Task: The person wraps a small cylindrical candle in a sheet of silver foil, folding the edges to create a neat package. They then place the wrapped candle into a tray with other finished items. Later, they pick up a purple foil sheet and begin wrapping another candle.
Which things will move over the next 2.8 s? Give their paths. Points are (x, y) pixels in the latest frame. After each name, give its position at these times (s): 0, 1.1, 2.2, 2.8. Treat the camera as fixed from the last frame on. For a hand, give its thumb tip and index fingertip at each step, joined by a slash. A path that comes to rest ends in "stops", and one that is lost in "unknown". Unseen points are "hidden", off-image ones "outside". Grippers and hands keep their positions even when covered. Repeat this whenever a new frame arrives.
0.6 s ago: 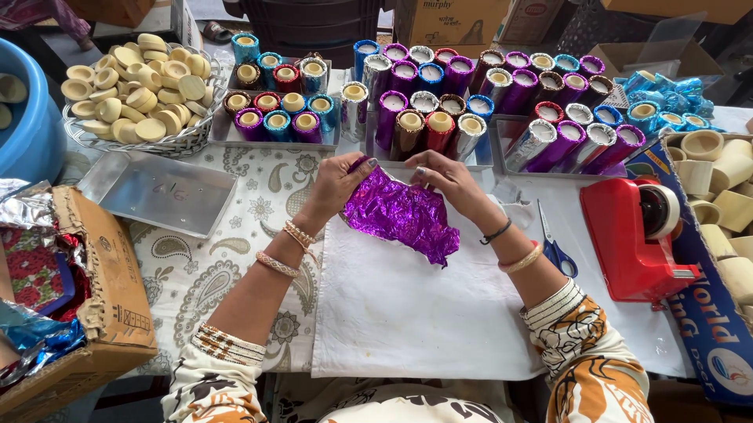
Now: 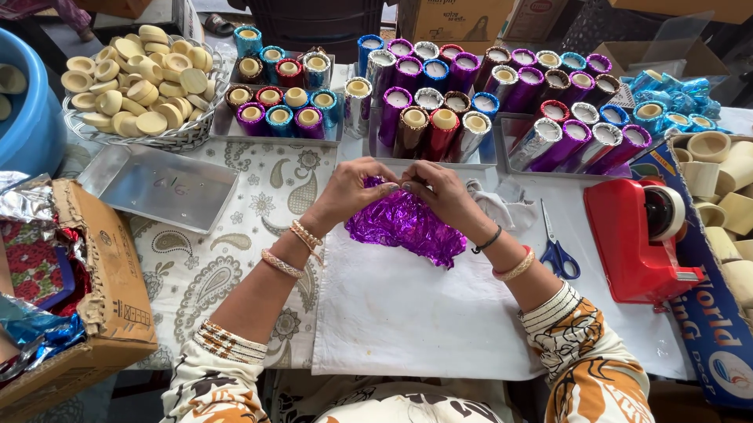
left hand: (395, 189)/(396, 177) (397, 183)/(396, 188) (396, 189)/(390, 162) (397, 188)/(392, 163)
right hand: (406, 186)/(408, 179) (414, 202)/(405, 191) (408, 203)/(400, 195) (417, 213)/(405, 204)

